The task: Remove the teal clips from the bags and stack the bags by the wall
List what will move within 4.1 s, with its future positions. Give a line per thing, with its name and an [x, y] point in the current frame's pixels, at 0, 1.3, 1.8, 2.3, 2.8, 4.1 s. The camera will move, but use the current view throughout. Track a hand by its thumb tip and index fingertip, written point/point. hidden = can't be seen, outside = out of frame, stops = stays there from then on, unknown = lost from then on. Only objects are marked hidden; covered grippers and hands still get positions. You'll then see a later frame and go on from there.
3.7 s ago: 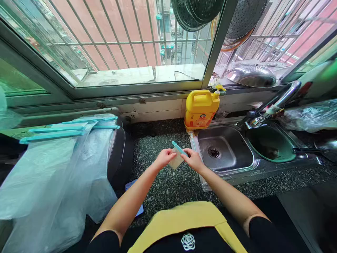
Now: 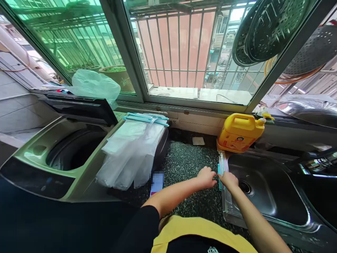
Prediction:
crinkled clear plastic bag: hidden [135, 130] [169, 150] [199, 182] [201, 187] [185, 189]
teal bag clip: hidden [137, 118] [173, 146] [201, 179] [203, 184] [185, 185]
left hand: [216, 182]/[213, 176] [124, 113]/[122, 116] [160, 142]/[152, 147] [186, 171]/[183, 176] [192, 174]/[188, 180] [179, 176]/[175, 182]

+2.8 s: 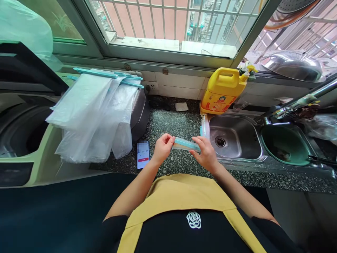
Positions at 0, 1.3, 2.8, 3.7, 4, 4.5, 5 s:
crinkled clear plastic bag: [184, 147] [170, 152] [173, 148] [157, 159] [160, 161] [152, 177] [173, 161]
teal bag clip: [186, 144] [169, 149] [186, 150] [195, 147] [198, 147] stops
left hand: [175, 137]/[171, 142] [163, 142]/[160, 147] [168, 142]/[166, 143] [156, 147]/[157, 149] [159, 147]/[160, 150] [152, 165]/[152, 168] [176, 150]/[178, 145]
right hand: [191, 149]/[191, 140] [177, 152]/[175, 151] [189, 148]/[190, 145] [194, 145]/[197, 145] [198, 145]/[201, 145] [200, 146]/[203, 147] [199, 147]/[200, 148]

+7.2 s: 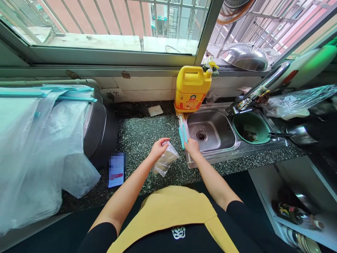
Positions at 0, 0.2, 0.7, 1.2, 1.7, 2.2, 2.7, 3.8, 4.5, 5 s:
crinkled clear plastic bag: [166, 160] [166, 158] [165, 158] [160, 132] [154, 109] stops
long translucent plastic bag: hidden hidden hidden hidden hidden hidden hidden outside [156, 168] [156, 168]
teal bag clip: hidden hidden hidden hidden hidden hidden [49, 93] outside [162, 152] [162, 152]
left hand: [168, 145]/[170, 140] [169, 145]/[170, 139] [170, 143]/[169, 134] [150, 126]/[146, 129] [144, 102]/[145, 103] [140, 95]/[140, 94] outside outside [150, 144]/[152, 152] [149, 143]/[150, 152]
right hand: [185, 142]/[187, 142] [185, 144]/[187, 143] [171, 146]/[172, 147] [170, 127]/[170, 129] [164, 108]/[164, 109] [160, 102]/[161, 101] [79, 93]/[79, 93] [64, 106]/[50, 96] [170, 159]/[172, 158] [171, 158]/[170, 157]

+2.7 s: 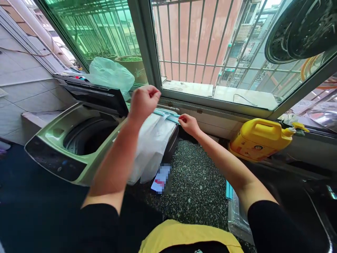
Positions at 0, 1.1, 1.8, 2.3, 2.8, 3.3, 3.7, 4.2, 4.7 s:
long translucent plastic bag: hidden [158, 139] [202, 201] [201, 201] [202, 203] [208, 203] [213, 207] [214, 202] [212, 198]
teal bag clip: [167, 116] [172, 116] [216, 191] [215, 190] [218, 189] [237, 192] [233, 191] stops
left hand: [159, 94]/[160, 95] [157, 101]/[157, 104] [207, 174]/[203, 182] [205, 172]/[201, 180] [215, 189]/[208, 188] [225, 188]/[225, 190] [232, 194]/[228, 195] [231, 190]/[224, 189] [229, 186]/[222, 186]
right hand: [179, 119]/[178, 119] [189, 132]/[185, 125] [219, 201]/[219, 201] [218, 200]/[216, 199] [222, 200]/[220, 197] [236, 203]/[234, 201] [234, 203]/[232, 199] [232, 201]/[230, 198] [232, 201]/[232, 201]

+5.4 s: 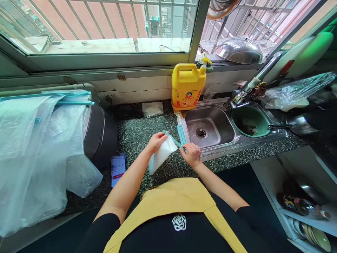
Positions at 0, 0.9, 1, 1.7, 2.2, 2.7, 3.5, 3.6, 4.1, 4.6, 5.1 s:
long translucent plastic bag: [162, 154] [166, 158] [168, 157] [164, 154] [149, 155] [156, 132] [149, 106] [149, 108] stops
teal bag clip: [174, 141] [176, 133] stops
teal bag clip: hidden hidden hidden hidden hidden hidden hidden hidden hidden [32, 94] [21, 92]
left hand: [169, 137]/[170, 134] [173, 145]/[177, 139] [172, 143]/[175, 139] [167, 147]/[166, 149] [139, 158]/[141, 158] [147, 140]/[147, 137] [133, 105]/[134, 108] [134, 106]/[134, 108] [126, 90]/[126, 88] outside outside
right hand: [181, 147]/[182, 147] [177, 140]/[179, 141] [178, 139]/[179, 140] [169, 142]/[173, 145] [157, 141]/[157, 144] [164, 116]/[166, 119] [161, 103]/[163, 105] [161, 104]/[163, 106] [147, 93]/[148, 93] [62, 95]/[61, 91] [54, 95]/[54, 93]

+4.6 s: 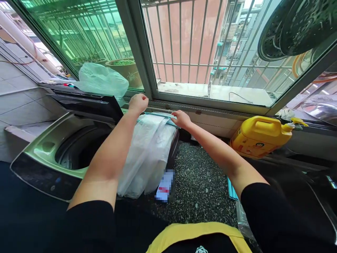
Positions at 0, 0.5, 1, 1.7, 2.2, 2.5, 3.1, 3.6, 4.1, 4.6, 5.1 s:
frosted plastic bag: hidden [149, 131] [187, 141] [218, 204] [216, 202] [215, 203] [214, 207] [216, 213] [211, 212] [229, 201] [230, 194]
teal bag clip: [160, 115] [156, 112] [195, 121] [220, 199] [217, 198] [217, 198] [216, 196] [220, 193] [230, 187] [234, 187] [236, 190]
left hand: [148, 100]/[149, 101] [144, 108]/[144, 111] [173, 109]/[173, 110] [207, 184]/[205, 194] [206, 182]/[206, 192] [205, 182]/[206, 191] [215, 198]/[213, 195] [217, 196]/[213, 196] [219, 190]/[220, 193] [241, 189]/[230, 188] [241, 183]/[232, 183]
right hand: [171, 118]/[170, 116] [167, 117]/[166, 116] [210, 134]/[208, 131] [232, 212]/[229, 205] [231, 211]/[226, 204] [230, 211]/[225, 203] [231, 214]/[226, 205] [234, 213]/[229, 202] [239, 205]/[235, 197] [236, 201]/[237, 207] [234, 197]/[236, 201]

